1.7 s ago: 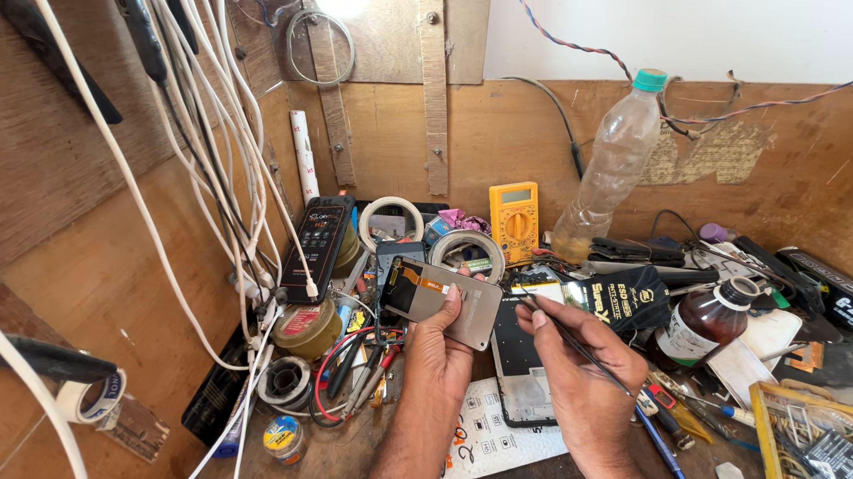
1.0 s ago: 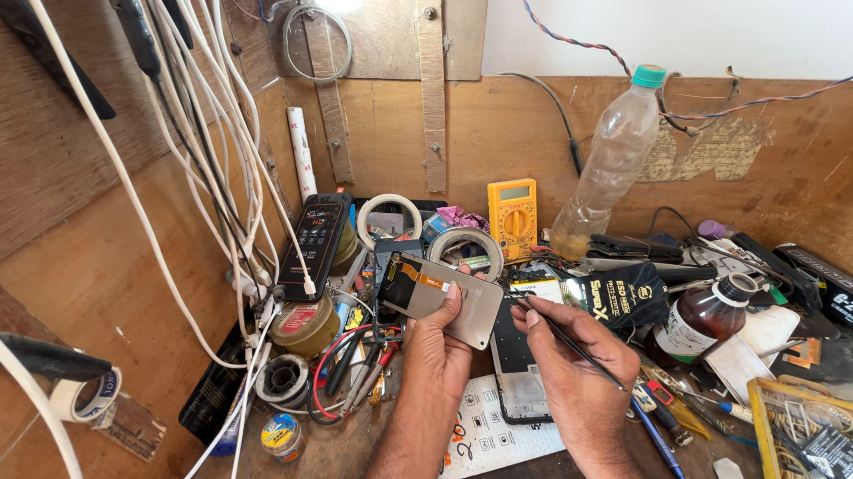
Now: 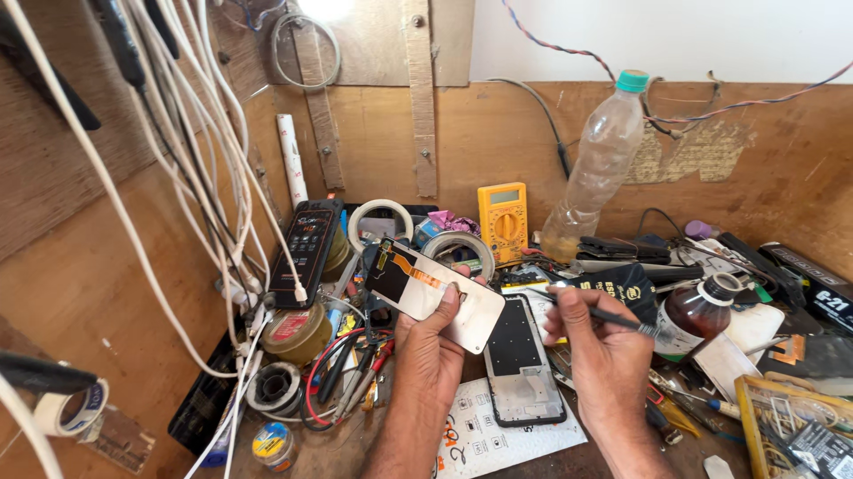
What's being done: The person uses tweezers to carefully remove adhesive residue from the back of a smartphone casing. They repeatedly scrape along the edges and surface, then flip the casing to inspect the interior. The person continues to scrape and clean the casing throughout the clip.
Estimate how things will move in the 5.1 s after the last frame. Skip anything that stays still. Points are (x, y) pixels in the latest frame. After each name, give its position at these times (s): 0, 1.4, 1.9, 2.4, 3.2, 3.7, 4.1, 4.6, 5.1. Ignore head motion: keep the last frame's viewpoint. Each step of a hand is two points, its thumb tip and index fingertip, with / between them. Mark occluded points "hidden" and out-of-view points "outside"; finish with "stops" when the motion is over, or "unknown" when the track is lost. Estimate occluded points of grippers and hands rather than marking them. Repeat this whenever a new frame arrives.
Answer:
black tweezers: (597, 313) (536, 317) (552, 311) (579, 327) (578, 315) (583, 325) (579, 327) (574, 327) (591, 314)
left hand: (455, 290)/(445, 265) (476, 298)/(466, 273) (474, 299)/(464, 274) (450, 292)/(451, 271) (449, 287)/(444, 267) (450, 288)/(445, 268) (449, 289)/(444, 271) (452, 287)/(445, 268) (455, 284)/(451, 264)
right hand: (570, 294)/(553, 300) (523, 329)/(535, 323) (533, 326)/(543, 324) (609, 277)/(549, 290) (551, 301)/(544, 284) (547, 308)/(538, 296) (546, 309)/(537, 296) (538, 309)/(534, 293) (558, 295)/(551, 279)

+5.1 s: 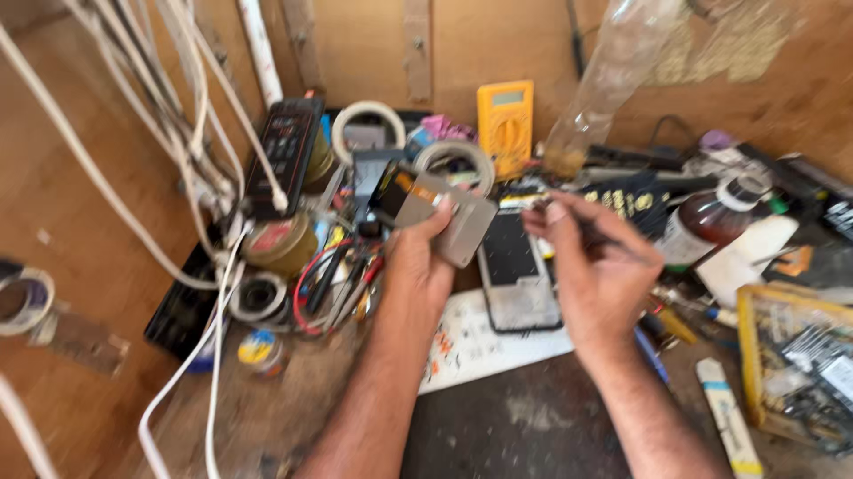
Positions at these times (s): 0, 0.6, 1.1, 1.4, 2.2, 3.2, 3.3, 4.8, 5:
smartphone display panel with orange flex cable: (433, 213) (460, 196) (454, 212) (447, 222) (444, 225) (445, 226) (445, 226) (446, 227) (443, 217)
black tweezers: (593, 229) (612, 212) (610, 247) (594, 259) (592, 266) (595, 266) (592, 267) (592, 267) (606, 247)
left hand: (449, 202)/(445, 181) (480, 190)/(474, 175) (484, 216)/(468, 190) (476, 226)/(468, 201) (472, 226)/(461, 203) (471, 227)/(461, 205) (472, 226)/(464, 204) (473, 229)/(463, 205) (472, 226)/(460, 196)
right hand: (560, 209)/(553, 192) (577, 192)/(570, 187) (574, 229)/(572, 221) (565, 238)/(554, 224) (560, 243)/(547, 231) (564, 244)/(550, 229) (559, 244)/(545, 231) (558, 242)/(549, 223) (593, 235)/(576, 224)

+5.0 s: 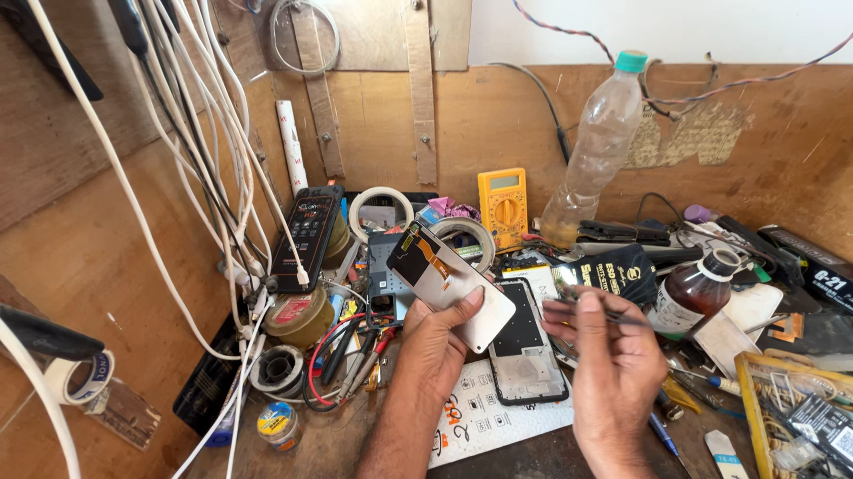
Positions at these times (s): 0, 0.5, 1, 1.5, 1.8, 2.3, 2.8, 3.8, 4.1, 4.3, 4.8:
smartphone display panel with orange flex cable: (450, 286) (463, 284) (477, 286) (479, 287) (481, 289) (479, 292) stops
black tweezers: (606, 314) (617, 309) (601, 327) (599, 329) (596, 324) (578, 314) (586, 317) (564, 309) (563, 307) (563, 306) (559, 301)
left hand: (478, 295)/(465, 267) (483, 297)/(479, 278) (493, 300)/(491, 272) (495, 300)/(495, 274) (497, 303)/(495, 275) (490, 300)/(492, 280) (491, 298)/(499, 283) (484, 299)/(495, 286) (485, 301)/(492, 284) stops
right hand: (592, 303)/(576, 293) (584, 308)/(583, 293) (561, 316)/(562, 303) (556, 316)/(559, 300) (550, 311)/(557, 294) (536, 305)/(538, 289) (543, 306)/(548, 288) (526, 301)/(530, 285) (525, 297)/(527, 283) (522, 296)/(527, 280) (519, 290)/(522, 278)

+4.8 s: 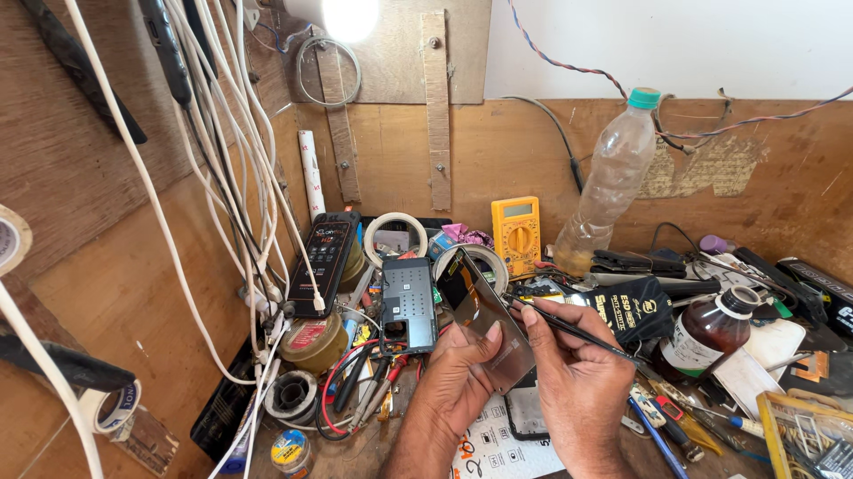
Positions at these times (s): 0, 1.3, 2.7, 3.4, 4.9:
smartphone display panel with orange flex cable: (485, 318) (488, 318) (550, 314) (511, 350) (471, 312)
black tweezers: (573, 330) (591, 331) (622, 254) (550, 254) (570, 375)
left hand: (497, 329)/(501, 307) (498, 329)/(497, 301) (520, 345)/(539, 321) (509, 291)/(538, 303) (451, 269)/(438, 251)
right hand: (532, 319)/(535, 305) (551, 312)/(554, 299) (603, 294)/(614, 286) (539, 286)/(539, 267) (523, 357)/(523, 331)

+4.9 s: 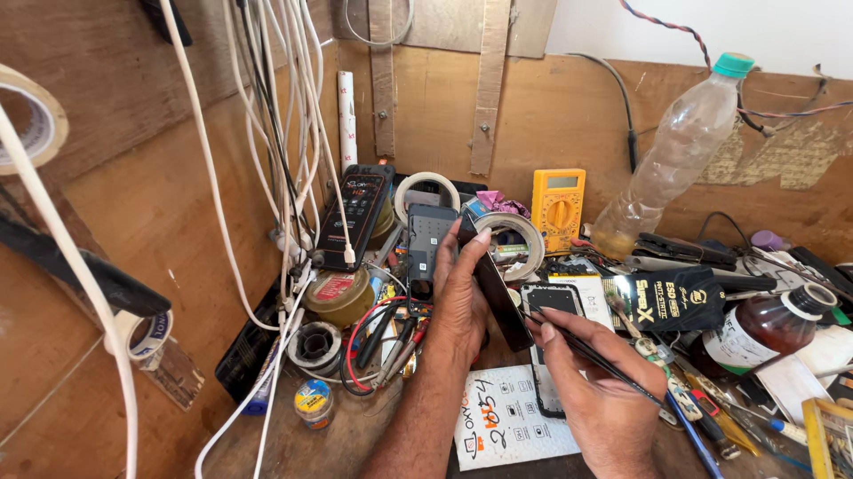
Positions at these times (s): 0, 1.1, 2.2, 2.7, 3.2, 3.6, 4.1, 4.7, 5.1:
black tweezers: (596, 358) (595, 392) (614, 379) (617, 393) (605, 396) (602, 394) (620, 393) (619, 396) (611, 397)
left hand: (481, 237)/(465, 218) (486, 237)/(477, 221) (487, 240)/(475, 229) stops
right hand: (547, 334)/(550, 309) (551, 357)/(555, 327) (573, 351)/(573, 326) (568, 361)/(567, 338) (560, 361)/(562, 332) (557, 359)/(560, 330) (570, 361)/(567, 339) (567, 360)/(567, 336) (563, 360)/(565, 333)

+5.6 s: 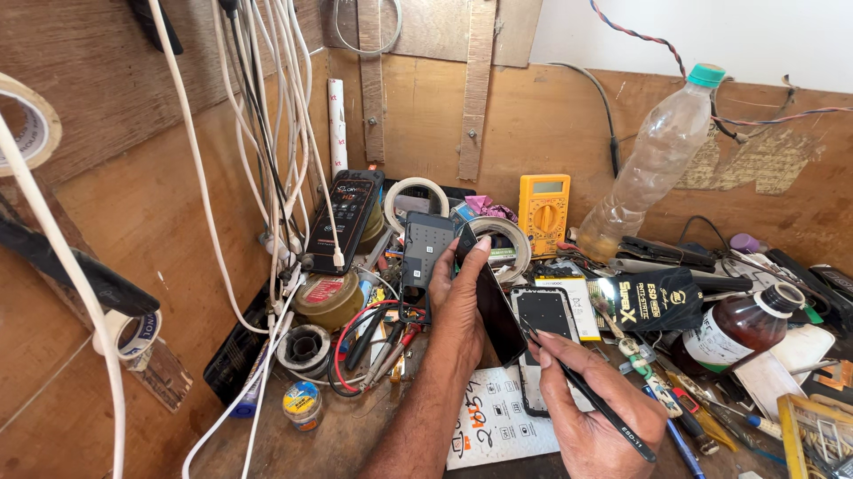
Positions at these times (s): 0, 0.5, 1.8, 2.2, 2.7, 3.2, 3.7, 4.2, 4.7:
black tweezers: (590, 395) (583, 396) (589, 393) (593, 396) (611, 387) (625, 380) (671, 313) (597, 306) (590, 303)
left hand: (484, 246)/(470, 236) (483, 246)/(470, 235) (484, 245)/(467, 237) (486, 245)/(466, 237) (488, 245)/(466, 235) (492, 246)/(465, 235) (497, 245)/(463, 231) stops
right hand: (545, 358)/(550, 332) (543, 359)/(549, 331) (551, 357)/(554, 331) (554, 356)/(559, 328) (564, 352)/(566, 330) (582, 350)/(584, 328) (661, 295)/(630, 333) (556, 322)/(558, 328) (550, 325)/(558, 334)

